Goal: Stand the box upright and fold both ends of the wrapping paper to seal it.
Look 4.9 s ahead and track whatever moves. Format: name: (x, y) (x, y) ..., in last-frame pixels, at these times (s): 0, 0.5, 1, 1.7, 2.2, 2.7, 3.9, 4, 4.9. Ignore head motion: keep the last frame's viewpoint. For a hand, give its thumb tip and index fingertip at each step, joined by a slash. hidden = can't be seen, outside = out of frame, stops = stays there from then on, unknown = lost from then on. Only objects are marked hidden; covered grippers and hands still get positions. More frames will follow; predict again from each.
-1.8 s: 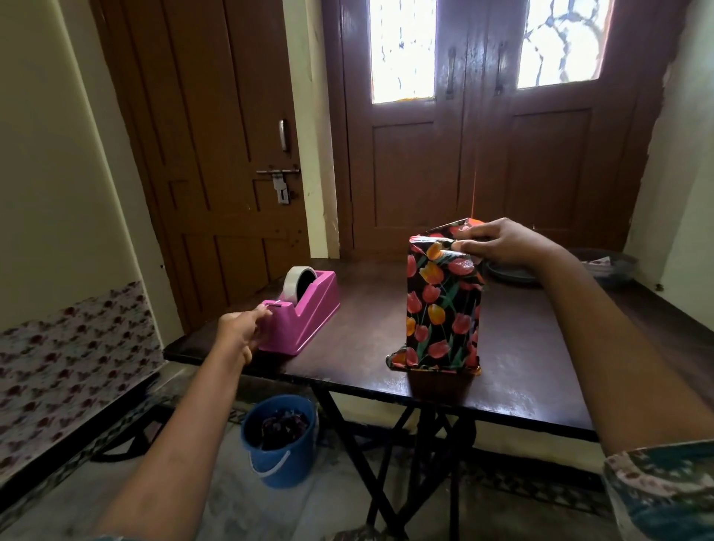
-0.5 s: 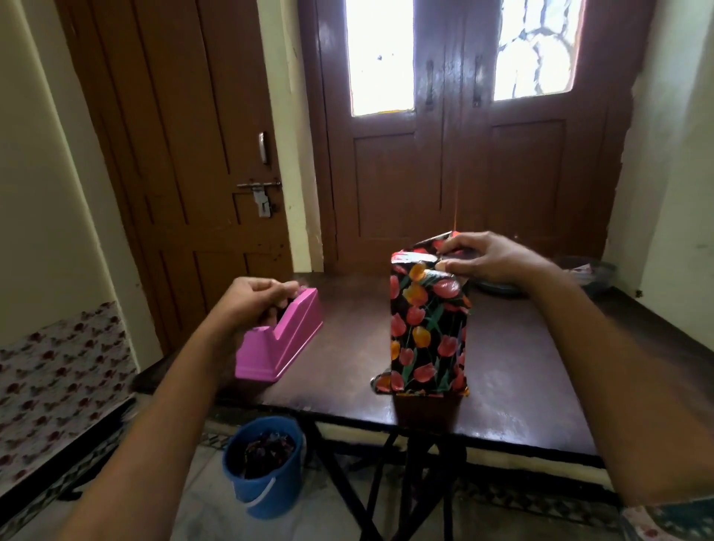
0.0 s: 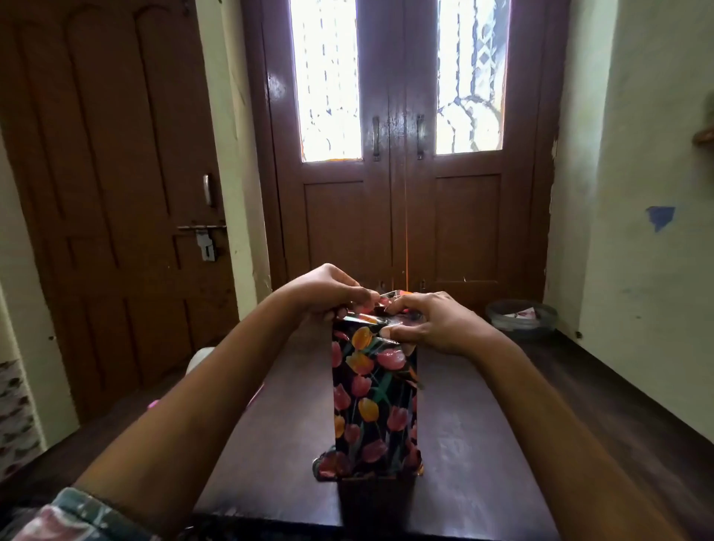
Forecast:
piece of clear tape: (377, 297) (388, 308) hidden hidden hidden hidden hidden hidden hidden
left hand: (379, 293)/(367, 308) (387, 308)/(369, 314) (380, 312)/(338, 312) (366, 313)/(344, 314) (355, 304)/(381, 307) (337, 312)/(364, 310) (362, 325)/(376, 312) (355, 318)/(376, 315) (368, 281)/(370, 280)
right hand: (375, 330)/(380, 309) (377, 326)/(381, 295) (375, 324)/(380, 288) (375, 324)/(381, 292) (377, 311)/(382, 295) (403, 304)/(422, 323) (397, 299)/(360, 301) (399, 302)/(363, 308) (399, 322)/(366, 302)

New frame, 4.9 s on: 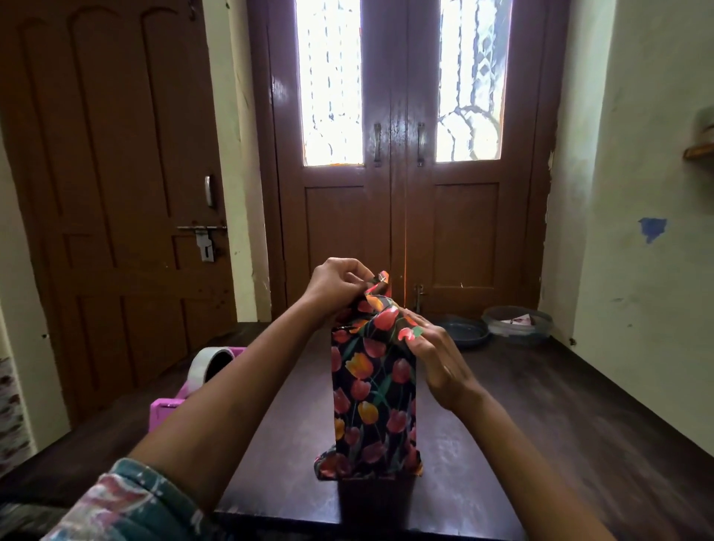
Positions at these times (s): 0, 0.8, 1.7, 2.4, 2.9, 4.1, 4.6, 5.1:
left hand: (371, 284)/(373, 283) (350, 262)/(368, 258) (362, 282)/(376, 273) (369, 295)/(357, 296) (365, 308)/(353, 317) (348, 315)/(364, 320) (343, 292)/(360, 321) (367, 314)/(363, 311)
right hand: (404, 324)/(370, 304) (374, 322)/(395, 347) (367, 334)/(372, 324) (367, 339)/(369, 308) (365, 334)/(377, 318) (372, 289)/(374, 285) (371, 285)/(373, 313) (357, 343)/(364, 292)

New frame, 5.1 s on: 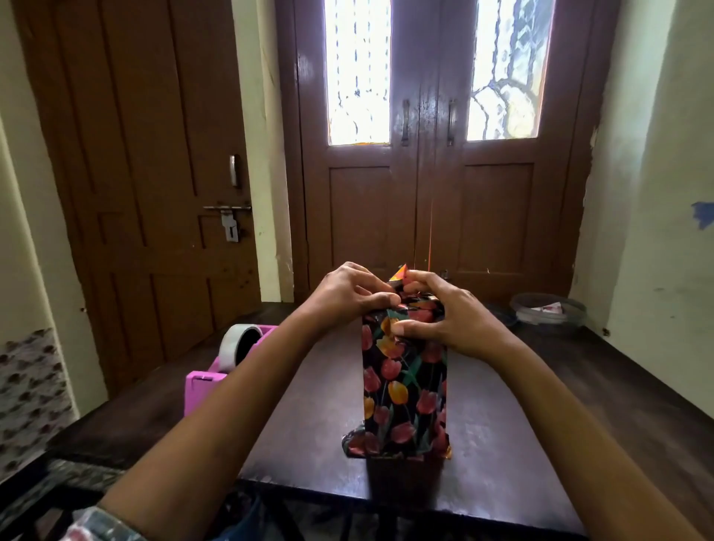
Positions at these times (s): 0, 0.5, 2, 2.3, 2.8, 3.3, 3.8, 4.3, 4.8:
left hand: (399, 296)/(395, 293) (395, 291)/(403, 284) (399, 300)/(399, 280) (391, 294)/(406, 279) (391, 291)/(397, 301) (368, 287)/(378, 288) (215, 344)/(209, 359) (213, 343)/(214, 372) (205, 357)/(202, 363)
right hand: (390, 324)/(397, 273) (398, 277)/(404, 270) (405, 280)/(410, 288) (402, 293)/(408, 287) (395, 301)/(397, 287) (391, 318)/(384, 292) stops

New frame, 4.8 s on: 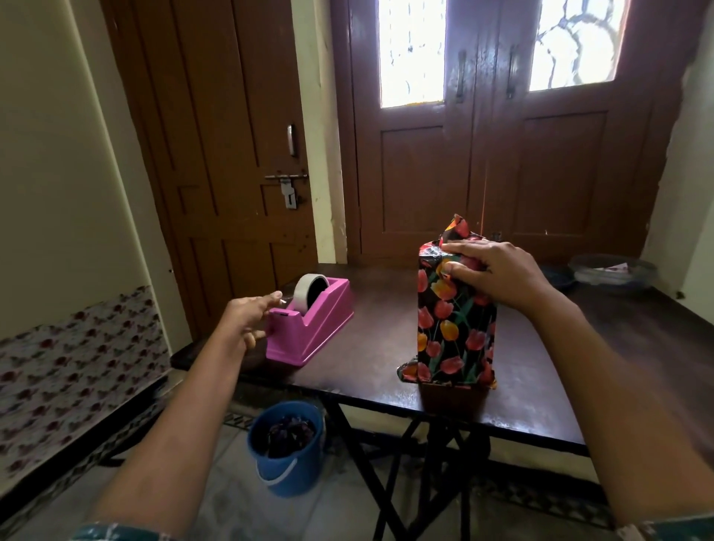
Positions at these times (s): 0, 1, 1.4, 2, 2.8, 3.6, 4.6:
piece of clear tape: hidden (334, 255) (450, 229) (450, 254) hidden hidden hidden
left hand: (283, 296)/(280, 302) (332, 251)/(331, 266) (453, 227)/(434, 239) (456, 245)/(424, 242) (403, 248)/(406, 244) (436, 275)/(459, 243) (448, 263)/(460, 245)
right hand: (445, 261)/(442, 238) (447, 263)/(448, 229) (440, 267)/(461, 206) (442, 267)/(476, 197) (440, 269)/(473, 201) (479, 248)/(466, 222) (448, 236)/(445, 201)

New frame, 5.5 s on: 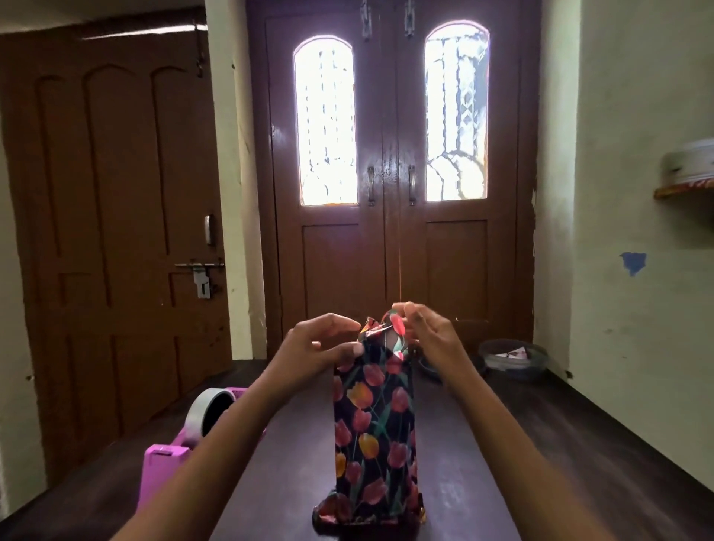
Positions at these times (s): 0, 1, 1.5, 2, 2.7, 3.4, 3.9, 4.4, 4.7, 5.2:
left hand: (362, 344)/(361, 331) (366, 310)/(366, 307) (378, 324)/(373, 332) (375, 316)/(368, 323) (374, 312)/(359, 309) (368, 342)/(382, 314) (365, 330)/(368, 324) (360, 332)/(360, 331) (370, 318)/(368, 330) (376, 327)/(375, 326)
right hand: (402, 307)/(389, 314) (382, 333)/(387, 365) (392, 328)/(381, 362) (374, 289)/(374, 306) (372, 341)/(378, 318) (369, 337)/(368, 321) (372, 336)/(371, 323) (365, 346)/(369, 366) (376, 344)/(377, 366) (356, 362)/(395, 311)

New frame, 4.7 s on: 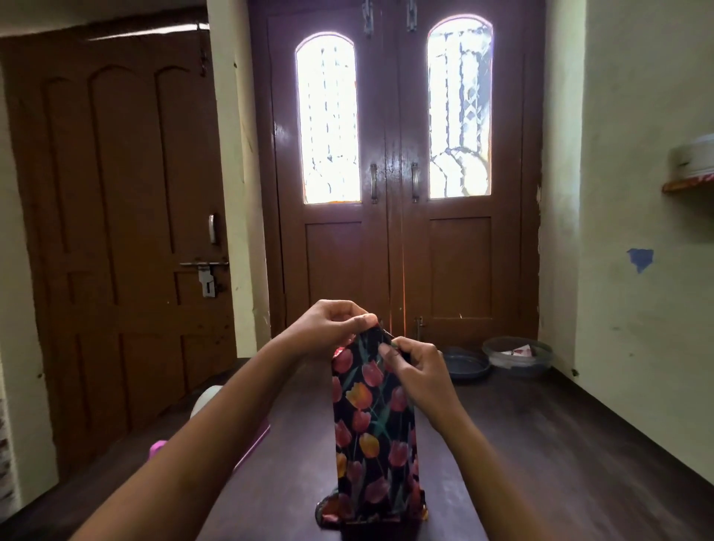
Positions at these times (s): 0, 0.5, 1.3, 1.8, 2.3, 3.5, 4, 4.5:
left hand: (373, 316)/(371, 328) (379, 325)/(377, 324) (392, 360)/(371, 371) (377, 349)/(378, 353) (354, 359)/(362, 358) (190, 410)/(178, 451) (181, 405)/(184, 436) (162, 449)/(158, 459)
right hand: (379, 342)/(379, 364) (358, 360)/(398, 309) (368, 380)/(402, 323) (361, 357)/(373, 339) (358, 377)/(370, 329) (336, 378)/(368, 346) (335, 380)/(374, 347) (336, 379)/(375, 347)

